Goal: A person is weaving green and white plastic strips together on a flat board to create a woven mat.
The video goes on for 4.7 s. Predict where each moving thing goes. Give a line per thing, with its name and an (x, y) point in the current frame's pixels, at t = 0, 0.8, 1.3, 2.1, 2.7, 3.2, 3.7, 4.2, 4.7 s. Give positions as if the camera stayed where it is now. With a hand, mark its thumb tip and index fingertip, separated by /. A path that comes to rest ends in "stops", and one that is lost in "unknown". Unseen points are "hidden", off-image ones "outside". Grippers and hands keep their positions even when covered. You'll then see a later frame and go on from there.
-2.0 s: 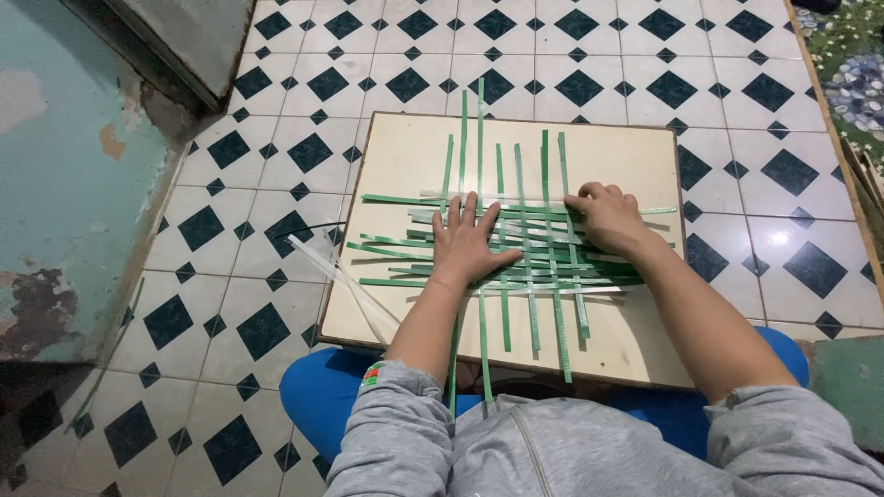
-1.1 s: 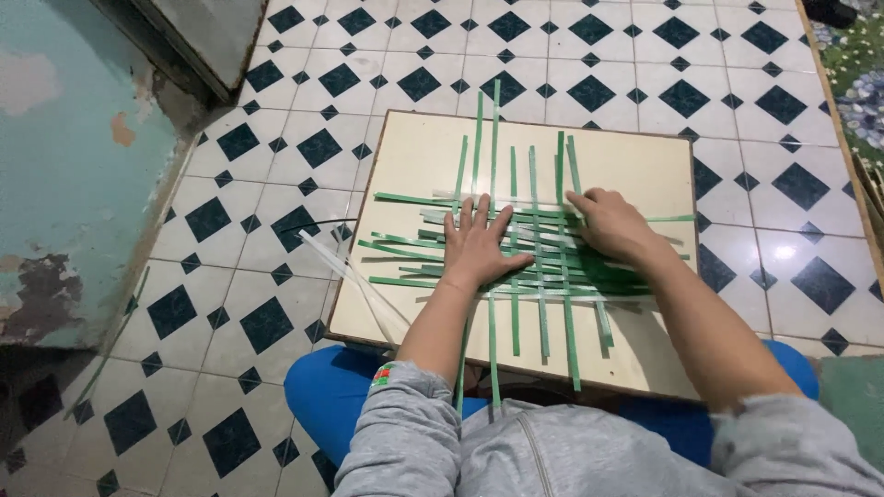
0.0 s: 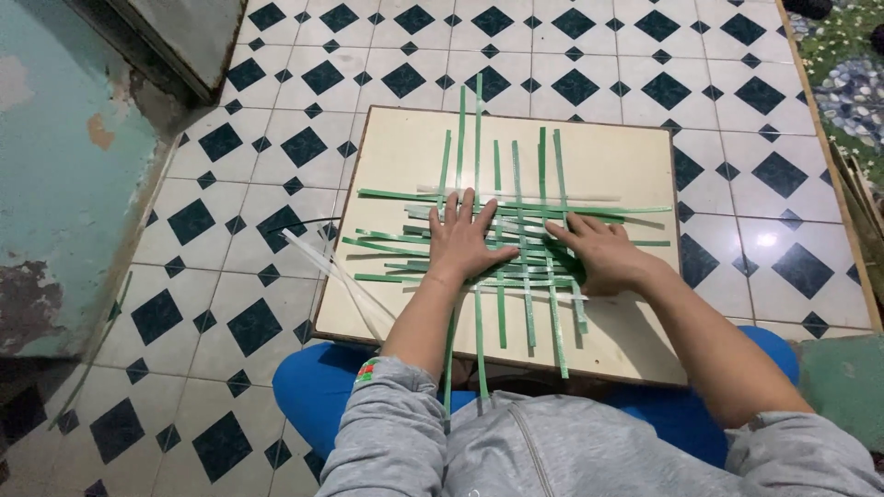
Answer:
translucent white plastic strip: hidden hidden hidden (574, 307) (582, 299) (717, 245) (604, 235) (595, 245) (593, 246)
left hand: (521, 252)/(495, 205) (519, 252)/(494, 204) (450, 248)/(422, 211) (323, 340)/(321, 318) (527, 288)/(536, 295) (485, 233)/(460, 191) (486, 242)/(453, 210) (489, 247)/(454, 212) (510, 251)/(502, 214)
right hand: (587, 293)/(548, 225) (590, 277)/(552, 218) (587, 287)/(569, 236) (541, 347)/(517, 327) (557, 303)/(545, 286) (644, 221)/(628, 212) (565, 242)/(558, 213) (550, 255)/(552, 224) (549, 254)/(551, 221)

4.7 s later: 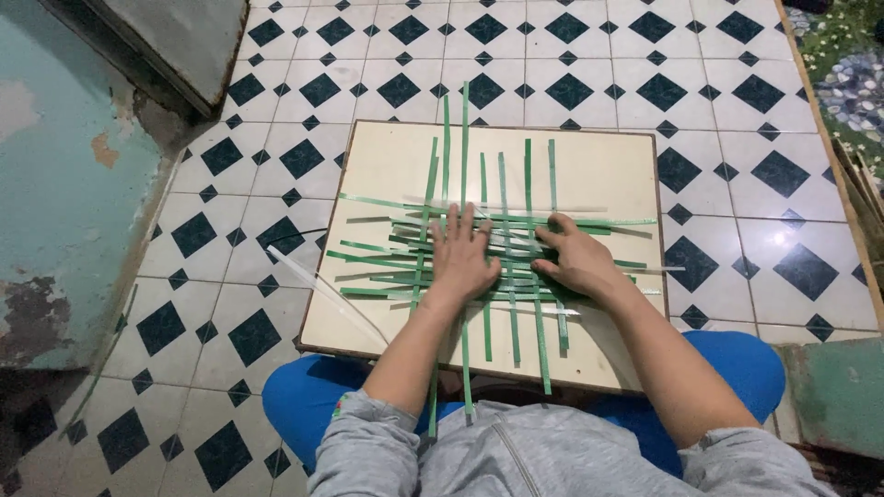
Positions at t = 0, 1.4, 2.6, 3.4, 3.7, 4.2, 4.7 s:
translucent white plastic strip: (580, 254) (679, 190) (673, 167) (641, 193) (620, 196) (593, 203) (581, 196)
left hand: (497, 261)/(490, 223) (551, 289)/(540, 238) stops
right hand: (537, 263)/(538, 230) (644, 186)/(633, 186) (645, 171)/(637, 167) (598, 192)/(592, 188) (574, 194)/(567, 190) (520, 193)/(517, 191) (500, 190)/(493, 185)

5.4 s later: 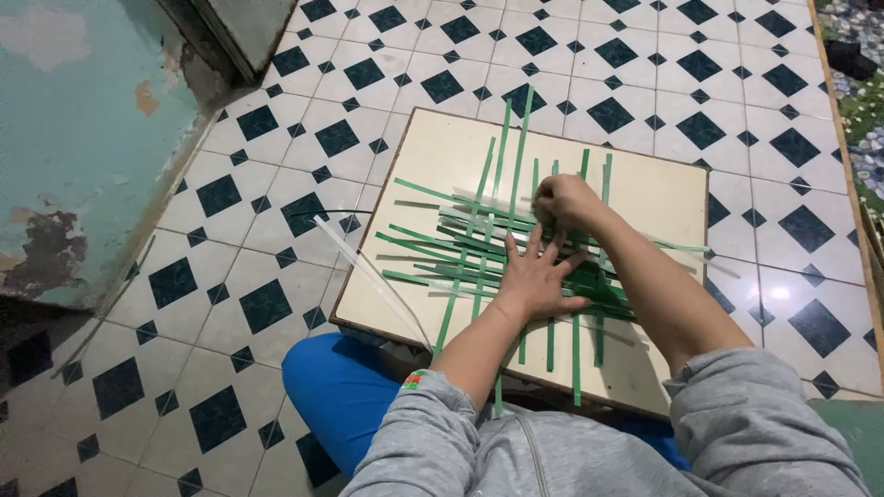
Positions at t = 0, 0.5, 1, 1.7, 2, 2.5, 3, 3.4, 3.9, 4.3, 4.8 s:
translucent white plastic strip: (628, 225) (626, 225) (623, 224) (601, 206) (591, 198) (592, 211) (590, 216) stops
left hand: (587, 300)/(587, 255) (589, 300)/(585, 253) (590, 300)/(583, 254) (595, 301)/(583, 254) (595, 298)/(584, 253) (597, 305)/(583, 255) (594, 298)/(577, 255) (597, 300)/(579, 260) (589, 301)/(570, 260) (598, 299)/(579, 260) (541, 260)/(535, 246)
right hand: (538, 203)/(535, 204) (551, 183)/(550, 187) (535, 191)/(531, 184) (522, 198)/(524, 191) (499, 178)/(501, 172) (506, 176)/(498, 167) (504, 176)/(513, 177) (503, 181)/(502, 177) (494, 188)/(494, 186) stops

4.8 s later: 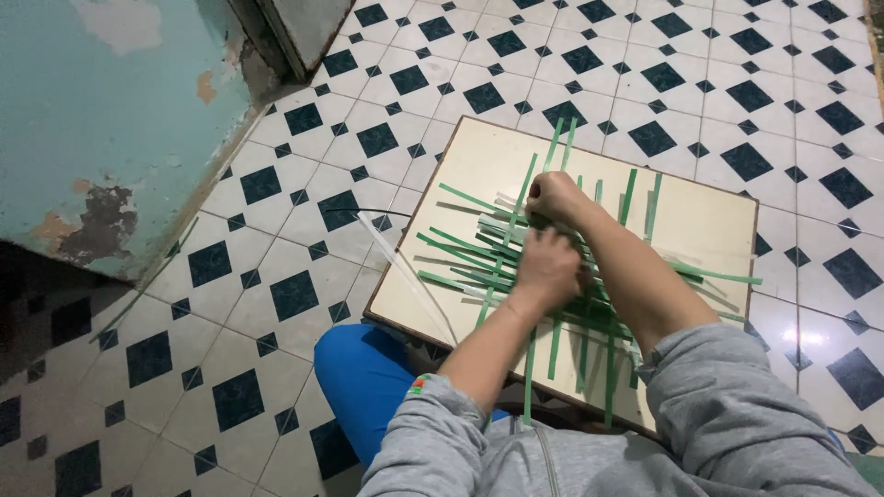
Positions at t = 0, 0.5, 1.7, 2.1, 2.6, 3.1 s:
left hand: (577, 279)/(572, 265) (558, 264)/(535, 233) (569, 261)/(537, 222) stops
right hand: (529, 204)/(531, 201) (535, 199)/(537, 198) (528, 200)/(525, 197) (524, 199)/(520, 186) (571, 193)/(564, 184) (592, 214)/(591, 211)

